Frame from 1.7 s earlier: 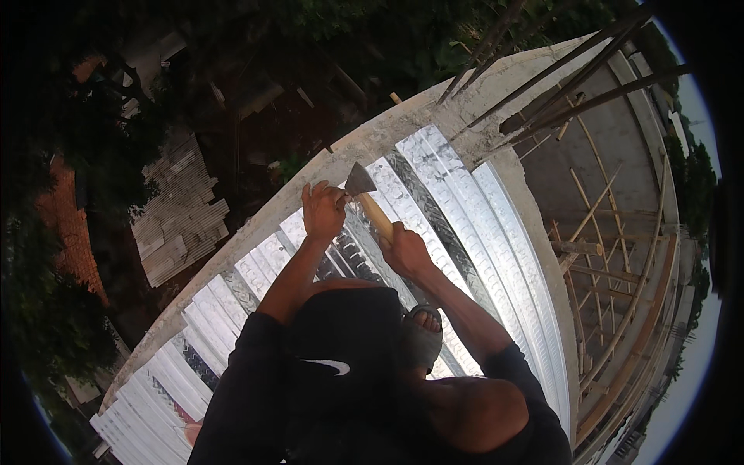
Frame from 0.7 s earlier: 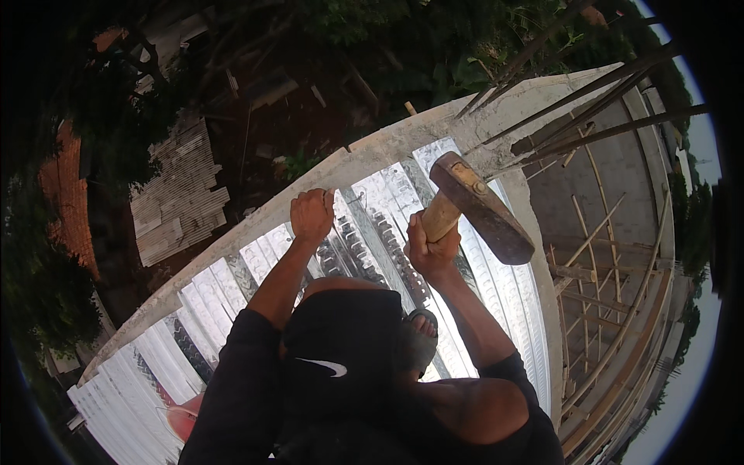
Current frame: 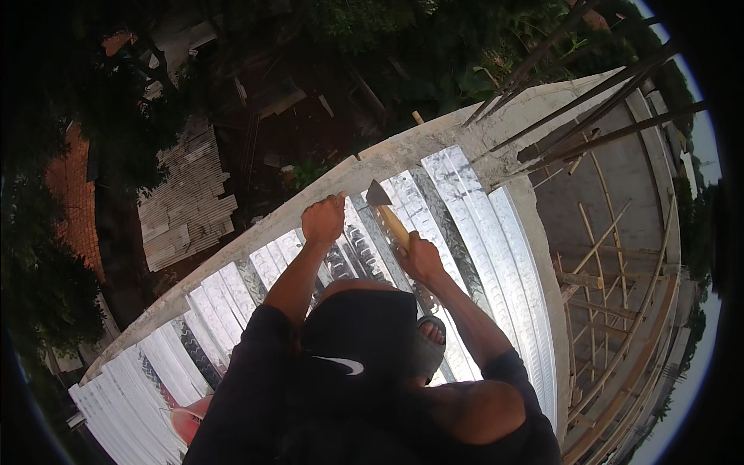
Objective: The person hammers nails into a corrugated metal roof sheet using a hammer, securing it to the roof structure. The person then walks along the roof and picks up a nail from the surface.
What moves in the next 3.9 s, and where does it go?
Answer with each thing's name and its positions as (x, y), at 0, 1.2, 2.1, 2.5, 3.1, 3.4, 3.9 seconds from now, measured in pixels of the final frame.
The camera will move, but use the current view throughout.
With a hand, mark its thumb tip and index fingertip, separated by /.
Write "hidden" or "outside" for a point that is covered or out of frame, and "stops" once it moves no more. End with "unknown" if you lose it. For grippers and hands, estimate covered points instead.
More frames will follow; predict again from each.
wooden-handled hatchet hammer: (388, 215) (380, 216) (574, 221) (385, 194) (381, 186) (465, 230) (538, 251)
right hand: (397, 243)/(409, 236) (393, 249)/(404, 241) (442, 197)/(456, 180) (399, 233)/(409, 222) (394, 227)/(405, 218) (418, 238)/(427, 229) (418, 222)/(426, 217)

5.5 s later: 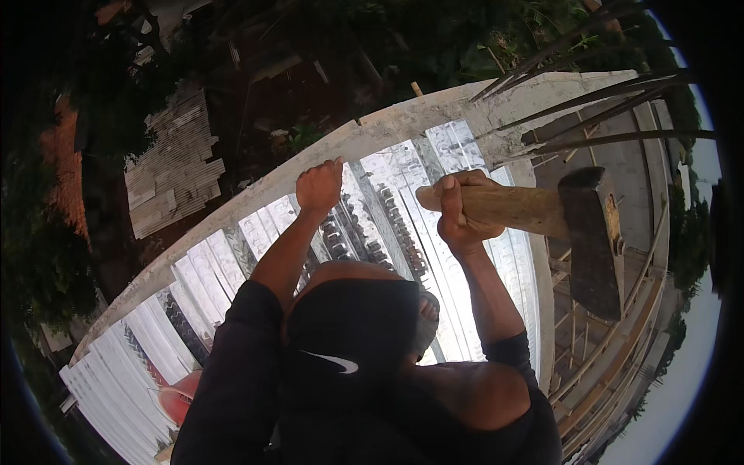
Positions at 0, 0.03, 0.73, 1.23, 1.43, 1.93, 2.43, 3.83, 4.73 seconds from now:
wooden-handled hatchet hammer: (542, 215) (501, 210) (435, 188) (425, 181) (437, 188) (424, 235) (422, 241) stops
left hand: (346, 161)/(336, 175) (348, 164)/(338, 178) (340, 164)/(330, 174) (340, 156)/(329, 168) (346, 157)/(337, 159) (316, 218)/(310, 201) (236, 223)/(229, 226) (237, 233)/(232, 236) (237, 237)/(231, 238)
right hand: (436, 184)/(441, 183) (432, 198)/(436, 197) (433, 218)/(444, 213) (420, 214)/(430, 210) (436, 225)/(440, 220) (422, 260)/(431, 254) (386, 201)/(386, 186) (344, 181)/(352, 166) (346, 186)/(350, 173)

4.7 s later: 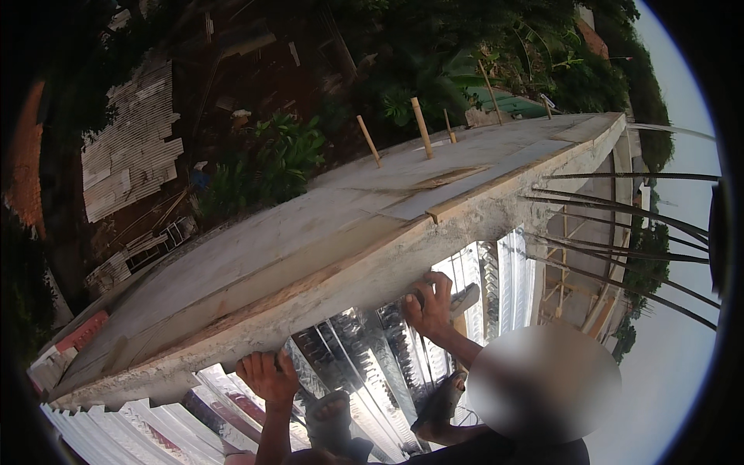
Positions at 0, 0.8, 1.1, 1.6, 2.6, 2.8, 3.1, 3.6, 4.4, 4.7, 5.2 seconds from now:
left hand: (283, 353)/(273, 353) (278, 346)/(269, 350) (276, 351)/(268, 351) (258, 333)/(246, 338) outside (598, 451)/(584, 447) (642, 422)/(635, 411) (617, 440)/(610, 435) (632, 412)/(626, 405) (626, 417)/(621, 412) (623, 426)/(617, 419)
right hand: (409, 297)/(416, 284) (403, 297)/(413, 284) (398, 292)/(408, 280) (481, 283)/(483, 260) outside outside outside outside outside outside outside

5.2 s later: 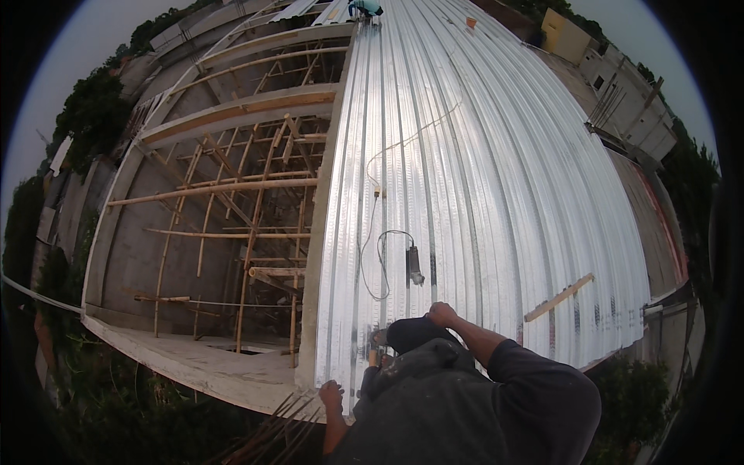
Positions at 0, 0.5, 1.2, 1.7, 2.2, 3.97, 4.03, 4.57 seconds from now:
left hand: (333, 380)/(333, 379) (332, 385)/(334, 385) (338, 374)/(343, 380) (363, 323)/(366, 328) (427, 276)/(423, 278) (445, 101)/(443, 104) (444, 100)/(442, 102) (406, 56)/(406, 59)
right hand: (431, 319)/(433, 319) (435, 314)/(440, 316) (459, 332)/(463, 335) (484, 304)/(485, 307) (526, 240)/(525, 243) (502, 94)/(504, 96) (497, 88)/(498, 90) (479, 84)/(480, 85)

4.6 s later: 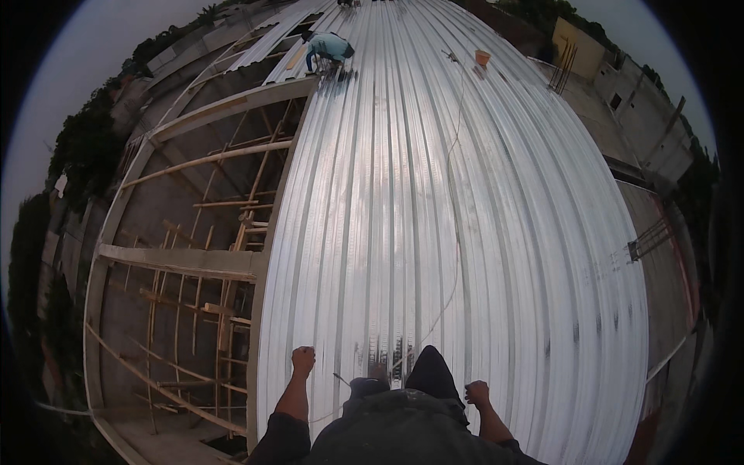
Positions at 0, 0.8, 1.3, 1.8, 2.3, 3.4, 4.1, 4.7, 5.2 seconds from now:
left hand: (314, 348)/(315, 351) (373, 272)/(369, 273) (353, 174)/(354, 179) (356, 119)/(357, 123) (378, 108)/(376, 114) (356, 59)/(355, 62) (355, 43)/(353, 46) (341, 29)/(334, 31) (341, 23)/(335, 26)
right hand: (463, 395)/(465, 393) (487, 204)/(489, 208) (457, 201)/(457, 200) (440, 141)/(442, 144) (449, 91)/(449, 92) (417, 61)/(417, 60) (384, 27)/(386, 30) (388, 27)/(390, 29) (394, 18)/(396, 20)

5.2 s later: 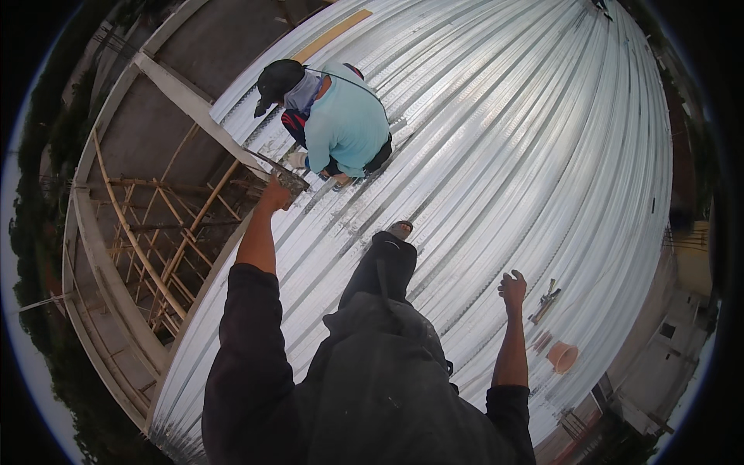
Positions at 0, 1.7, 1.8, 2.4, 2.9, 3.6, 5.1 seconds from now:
left hand: (287, 192)/(272, 173) (322, 139)/(319, 148) (329, 132)/(330, 139) (481, 175)/(478, 181) (472, 130)/(470, 136) (445, 84)/(447, 92) (651, 87)/(653, 87)
right hand: (504, 276)/(510, 271) (562, 215)/(562, 216) (565, 220)/(564, 222) (569, 241)/(568, 242) (587, 203)/(588, 209) (596, 147)/(595, 149) (611, 190)/(611, 192)

